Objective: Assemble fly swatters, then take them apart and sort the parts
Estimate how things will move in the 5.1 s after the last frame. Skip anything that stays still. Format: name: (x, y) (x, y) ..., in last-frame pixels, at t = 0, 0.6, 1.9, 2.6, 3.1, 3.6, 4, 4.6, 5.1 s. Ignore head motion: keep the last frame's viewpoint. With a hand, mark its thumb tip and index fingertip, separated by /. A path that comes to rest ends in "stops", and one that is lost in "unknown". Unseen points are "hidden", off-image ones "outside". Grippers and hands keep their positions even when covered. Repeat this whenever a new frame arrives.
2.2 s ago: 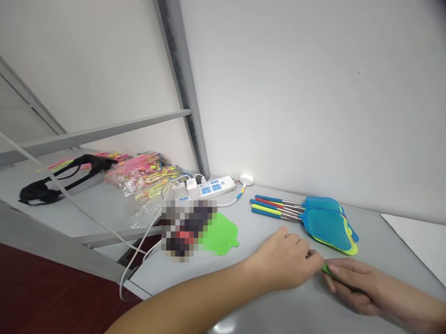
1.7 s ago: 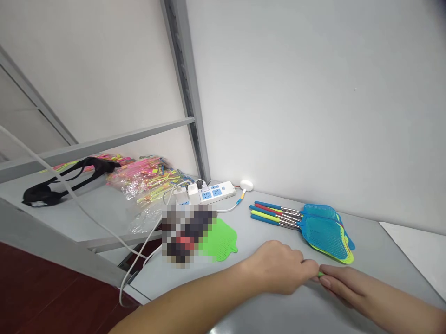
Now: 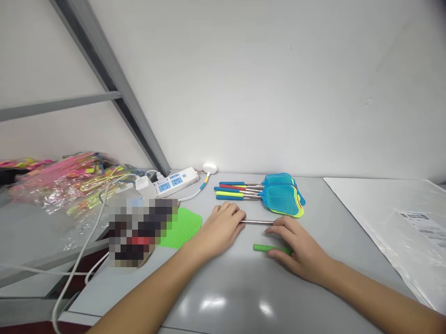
green handle grip: (271, 249) (274, 249) (251, 237) stops
metal telescopic rod: (251, 222) (248, 221) (249, 224) (251, 231) stops
blue swatter head: (281, 199) (281, 199) (281, 199) (286, 191) (303, 186) (406, 305) (393, 258) (402, 223) (366, 192)
metal telescopic rod: (250, 198) (250, 198) (250, 198) (247, 200) (255, 190) (286, 247) (299, 277) (305, 267) (311, 249)
blue handle grip: (229, 198) (229, 198) (229, 198) (229, 198) (233, 189) (263, 242) (289, 279) (272, 293) (260, 252)
left hand: (245, 224)/(244, 225) (262, 253)/(260, 249) (249, 240)/(254, 222) (244, 239)/(250, 232) (250, 243)/(253, 228) (262, 241)/(267, 237) (292, 298)/(273, 288) (289, 286)/(266, 301) (264, 245)/(266, 243)
right hand: (270, 252)/(265, 233) (278, 230)/(272, 220) (272, 237)/(266, 223) (251, 196)/(253, 195) (260, 189)/(266, 193) (294, 248)/(301, 258) (313, 278)/(315, 295) (335, 258)/(318, 255) (339, 231)/(318, 230)

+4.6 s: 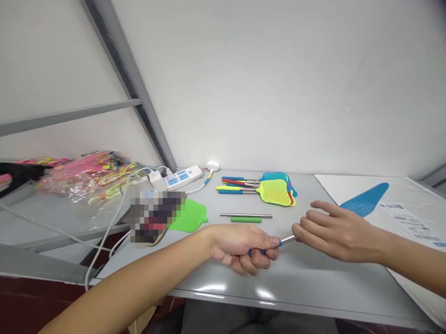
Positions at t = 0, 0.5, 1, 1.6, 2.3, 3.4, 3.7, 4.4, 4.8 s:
blue swatter head: (364, 201) (342, 182) (321, 189) (319, 187) (318, 182) hidden hidden (208, 240) (209, 232)
metal telescopic rod: (291, 238) (298, 229) (286, 214) (284, 216) (283, 217) hidden hidden hidden (258, 211)
blue handle grip: (263, 249) (255, 227) (252, 224) (250, 227) (247, 225) (245, 228) stops
left hand: (275, 243)/(258, 256) (258, 220)/(260, 221) (244, 227)/(242, 230) (249, 235)/(243, 226) (245, 229)/(243, 221) (235, 205)/(234, 192) (233, 199)/(241, 200) (235, 214)/(232, 218) (231, 203)/(222, 212)
right hand: (313, 228)/(301, 228) (320, 213)/(304, 214) (298, 207)/(290, 205) stops

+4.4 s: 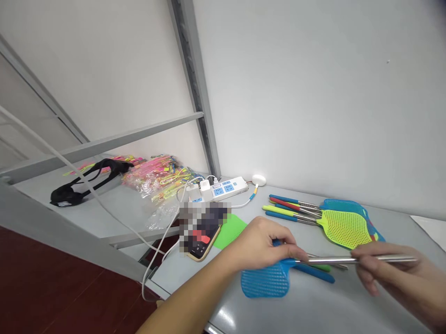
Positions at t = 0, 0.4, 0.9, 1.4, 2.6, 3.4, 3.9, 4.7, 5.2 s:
blue swatter head: (266, 277) (262, 263) (281, 244) (300, 240) (254, 260) (241, 235) (241, 242) (239, 236) (239, 236)
metal telescopic rod: hidden (335, 257) (315, 256) (350, 265) (310, 270) (285, 240) (290, 241) outside hidden
left hand: (308, 256)/(299, 258) (296, 235)/(280, 241) (309, 256)/(302, 226) (297, 238)/(294, 230) (248, 236)/(249, 257) (250, 290)/(249, 269) (242, 288)/(250, 278) (284, 293)/(286, 276) unknown

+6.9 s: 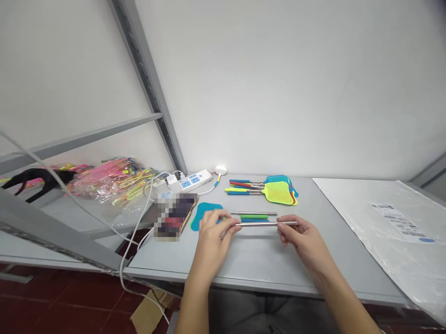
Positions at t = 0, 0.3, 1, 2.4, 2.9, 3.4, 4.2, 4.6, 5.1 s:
metal telescopic rod: (263, 224) (253, 208) (255, 206) (255, 202) stops
neon yellow swatter head: (278, 193) (278, 193) (278, 193) (278, 193) (296, 189) (307, 189) (331, 188) (393, 159) (356, 181)
metal telescopic rod: (254, 190) (254, 190) (254, 190) (254, 190) (257, 186) (296, 177) (281, 209) (329, 183) (311, 213)
neon yellow handle grip: (236, 189) (236, 189) (236, 189) (236, 189) (238, 185) (283, 172) (271, 205) (258, 214) (267, 223)
left hand: (237, 224)/(242, 224) (235, 204)/(240, 205) (240, 208)/(244, 205) (258, 217)/(253, 204) (242, 199)/(235, 186) (282, 170)/(274, 173) (278, 201)/(262, 218) (260, 206)/(261, 220) (265, 223)/(264, 223)
right hand: (278, 223)/(275, 221) (275, 206)/(271, 207) (277, 215)/(272, 209) (257, 188)/(256, 187) (263, 184)/(264, 187) (291, 178)/(297, 188) (287, 204)/(291, 211) (336, 178)/(334, 180) (332, 200)/(316, 202)

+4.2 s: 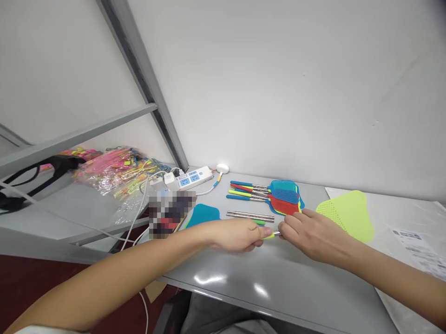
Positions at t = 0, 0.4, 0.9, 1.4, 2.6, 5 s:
neon yellow swatter head: (346, 217) (445, 195) (381, 211) (384, 222) (362, 272) (210, 275)
metal telescopic rod: (280, 233) (345, 210) (315, 242) (326, 244) (281, 263) (212, 330)
neon yellow handle grip: (268, 237) (251, 242) (260, 244) (255, 233) stops
left hand: (276, 231)/(255, 248) (255, 233)/(254, 246) (261, 243)/(259, 242) (247, 233)/(249, 230) (276, 266)/(266, 269) (189, 273)/(239, 253)
right hand: (288, 229)/(291, 236) (355, 207)/(353, 207) (343, 232)/(323, 230) (353, 242)/(330, 236) (367, 264)/(366, 248) (221, 264)/(194, 233)

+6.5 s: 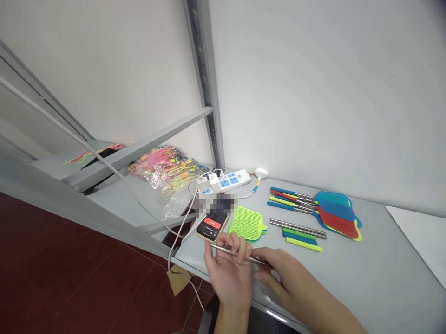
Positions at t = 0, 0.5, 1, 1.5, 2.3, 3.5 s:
metal telescopic rod: (240, 255) (302, 216) (300, 220) (303, 219) (303, 219) hidden
red fly swatter: (328, 219) (328, 219) (328, 219) (328, 219) (358, 216) (412, 264)
left hand: (212, 239)/(229, 250) (292, 248)/(297, 248) (310, 260)/(315, 251) (341, 267)/(322, 228) (316, 250)/(310, 224) (336, 244)/(324, 240)
right hand: (261, 265)/(252, 257) (312, 217)/(305, 219) (311, 220)/(301, 223) (311, 203)/(307, 204) (320, 203)/(318, 209) (355, 248)/(357, 261)

